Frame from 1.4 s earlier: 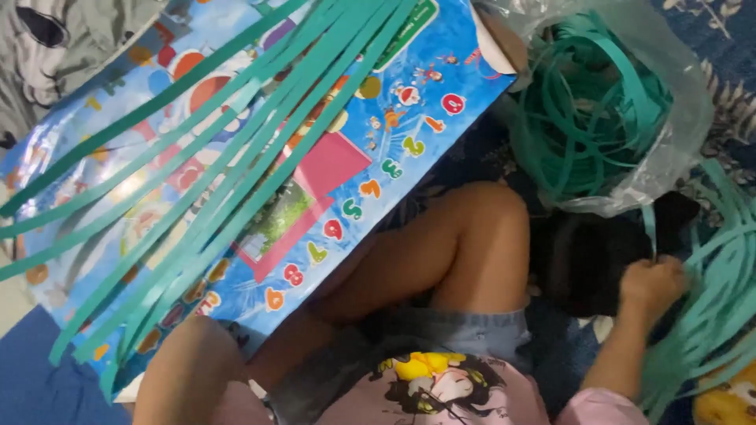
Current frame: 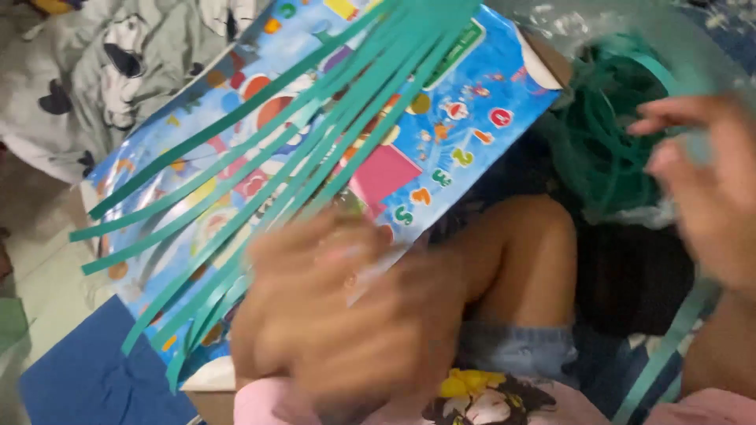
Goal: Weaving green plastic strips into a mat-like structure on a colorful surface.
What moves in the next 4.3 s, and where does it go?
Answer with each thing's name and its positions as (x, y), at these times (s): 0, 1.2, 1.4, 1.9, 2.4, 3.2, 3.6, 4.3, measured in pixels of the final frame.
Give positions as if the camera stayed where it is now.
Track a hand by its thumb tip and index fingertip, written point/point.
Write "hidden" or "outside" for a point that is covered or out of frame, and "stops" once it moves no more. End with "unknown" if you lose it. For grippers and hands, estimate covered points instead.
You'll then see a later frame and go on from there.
light green plastic strip: (683, 325) (415, 144) (448, 147) (500, 155) (470, 165) (419, 147) stops
fanned bunch of green plastic strips: (313, 136) (313, 136) (313, 136) (320, 109) (327, 110) (328, 97) (330, 105) (328, 98)
right hand: (686, 149)/(674, 102) (458, 207)/(436, 187) (465, 179)/(460, 153) (526, 164)/(518, 149) (488, 177)/(485, 164) (435, 162)/(431, 142) (437, 160)/(432, 141) (429, 157)/(429, 137)

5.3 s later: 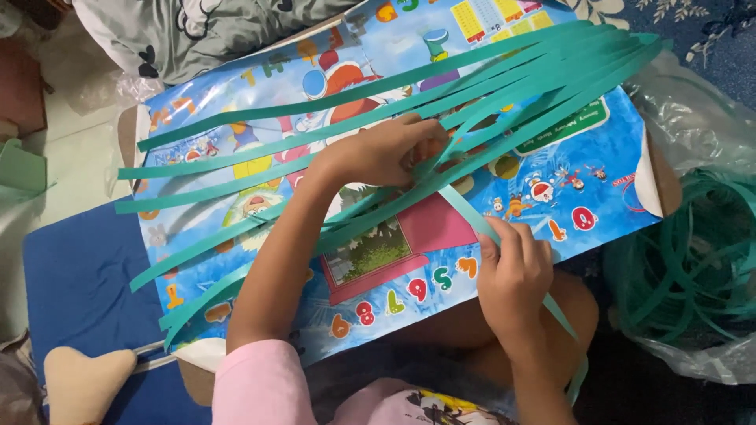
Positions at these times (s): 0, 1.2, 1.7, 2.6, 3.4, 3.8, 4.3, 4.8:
light green plastic strip: (478, 222) (474, 225) (466, 213) (461, 206) (457, 202) (456, 203) (463, 200) (459, 192)
left hand: (405, 178)/(438, 151) (410, 175)/(433, 164) (393, 139)/(419, 124) (377, 134)/(397, 120) (389, 128)/(410, 119) (393, 124)/(403, 113) (385, 106)/(389, 83) (375, 84)/(380, 67)
right hand: (481, 235)/(489, 218) (479, 237)/(487, 220) (486, 250)/(482, 224) (478, 240)/(474, 219) (473, 238)/(465, 213) (471, 239)/(467, 213) (481, 248)/(480, 215) (473, 236)/(469, 210)

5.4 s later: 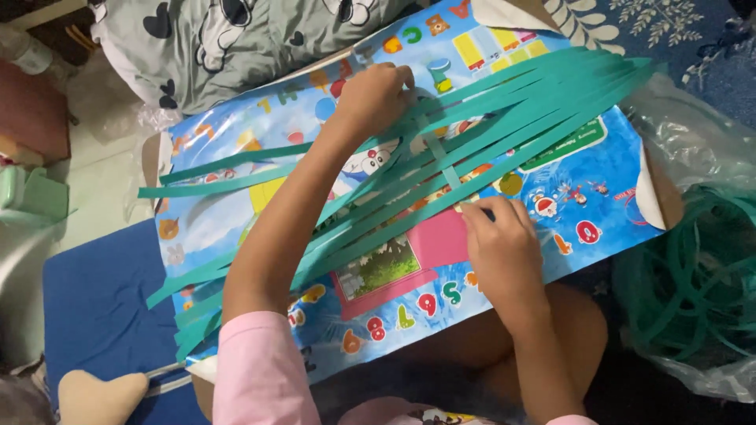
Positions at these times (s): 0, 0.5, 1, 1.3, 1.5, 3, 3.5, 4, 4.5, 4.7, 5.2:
light green plastic strip: (450, 176) (491, 201) (522, 164) (534, 134) (526, 142) (557, 147) (545, 159) (560, 146) (551, 133) stops
left hand: (403, 96)/(405, 89) (396, 86)/(386, 65) (438, 16)/(432, 2) outside outside (495, 35)/(497, 13) (489, 55)/(467, 55) (513, 79)/(506, 63) (510, 68)/(495, 58) (512, 71)/(503, 53) (509, 71)/(507, 47)
right hand: (472, 220)/(465, 208) (513, 264)/(522, 223) (569, 264)/(585, 244) (606, 219)/(623, 231) (590, 209)/(615, 218) (587, 212)/(609, 182) (546, 211)/(571, 192) (549, 183)/(578, 166) (545, 184)/(565, 158) (551, 179)/(571, 157) (555, 181)/(571, 156)

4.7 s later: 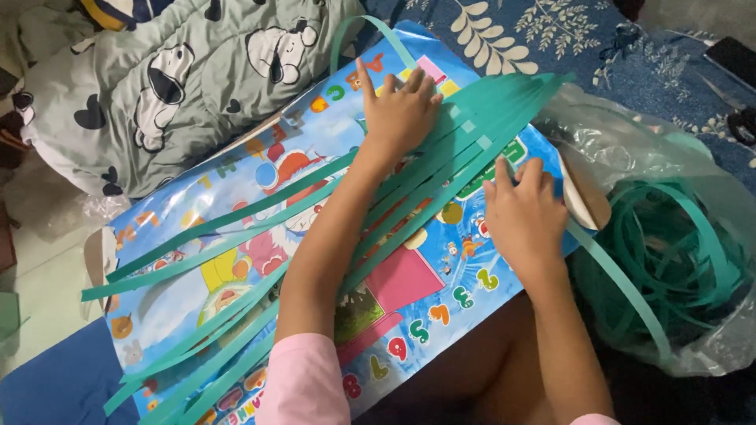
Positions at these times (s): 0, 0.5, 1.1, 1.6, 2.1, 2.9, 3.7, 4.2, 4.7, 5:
fanned bunch of green plastic strips: (366, 203) (366, 203) (363, 209) (358, 210) (361, 198) (361, 198) (351, 204) (352, 202) stops
left hand: (436, 95)/(424, 81) (434, 95)/(426, 75) (412, 124)/(400, 99) (240, 251)/(231, 210) (159, 296)/(160, 268) (153, 293)/(139, 285) (300, 238)/(293, 209) (283, 259)/(284, 239) (204, 331)/(231, 264) (184, 323)/(205, 284)
right hand: (492, 187)/(504, 163) (496, 187)/(504, 162) (490, 193)/(481, 177) (488, 188)/(479, 175) (489, 183)/(483, 174) (493, 183)/(489, 173) (491, 184)/(487, 175) (489, 187)/(486, 181) stops

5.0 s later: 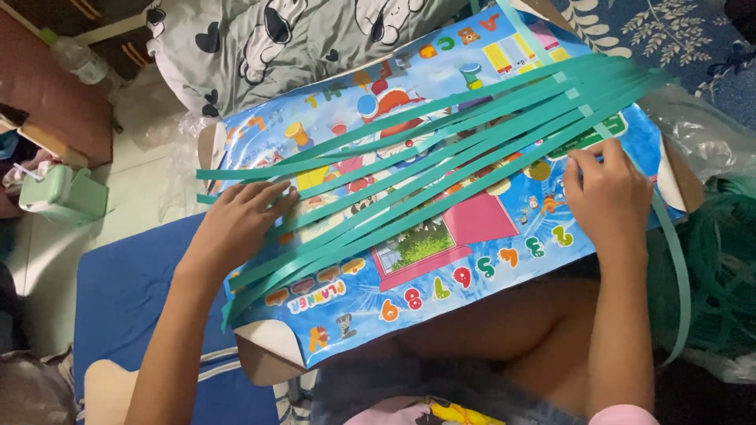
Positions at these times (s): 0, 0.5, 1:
left hand: (269, 223)/(294, 194) (361, 284)/(377, 243) (364, 297)/(358, 244)

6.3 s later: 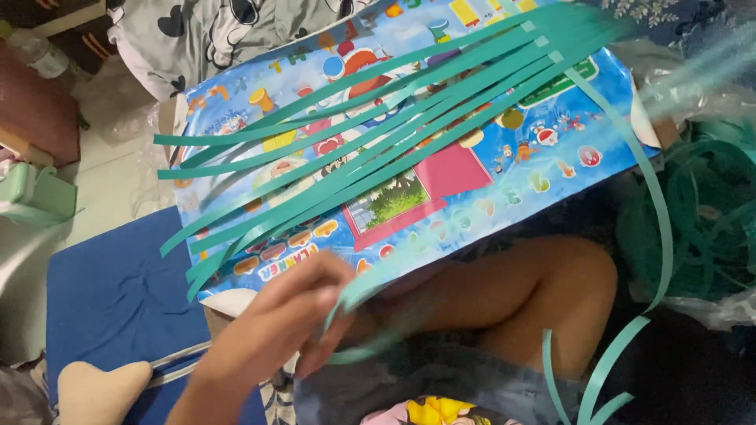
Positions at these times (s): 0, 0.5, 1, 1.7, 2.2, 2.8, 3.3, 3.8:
light green plastic strip: (520, 189) (514, 255) (534, 163) (631, 208) (578, 161) (571, 196) (569, 193) (581, 190)
fanned bunch of green plastic strips: (396, 118) (396, 118) (396, 118) (396, 118) (396, 118) (396, 118) (372, 115) (388, 113)
left hand: (327, 296)/(350, 285) (233, 319)/(242, 340) (368, 190)/(361, 178) (572, 187)/(572, 151) (471, 86)/(459, 73) (516, 140)/(515, 148) (464, 142)/(441, 137) (451, 127)/(439, 121)

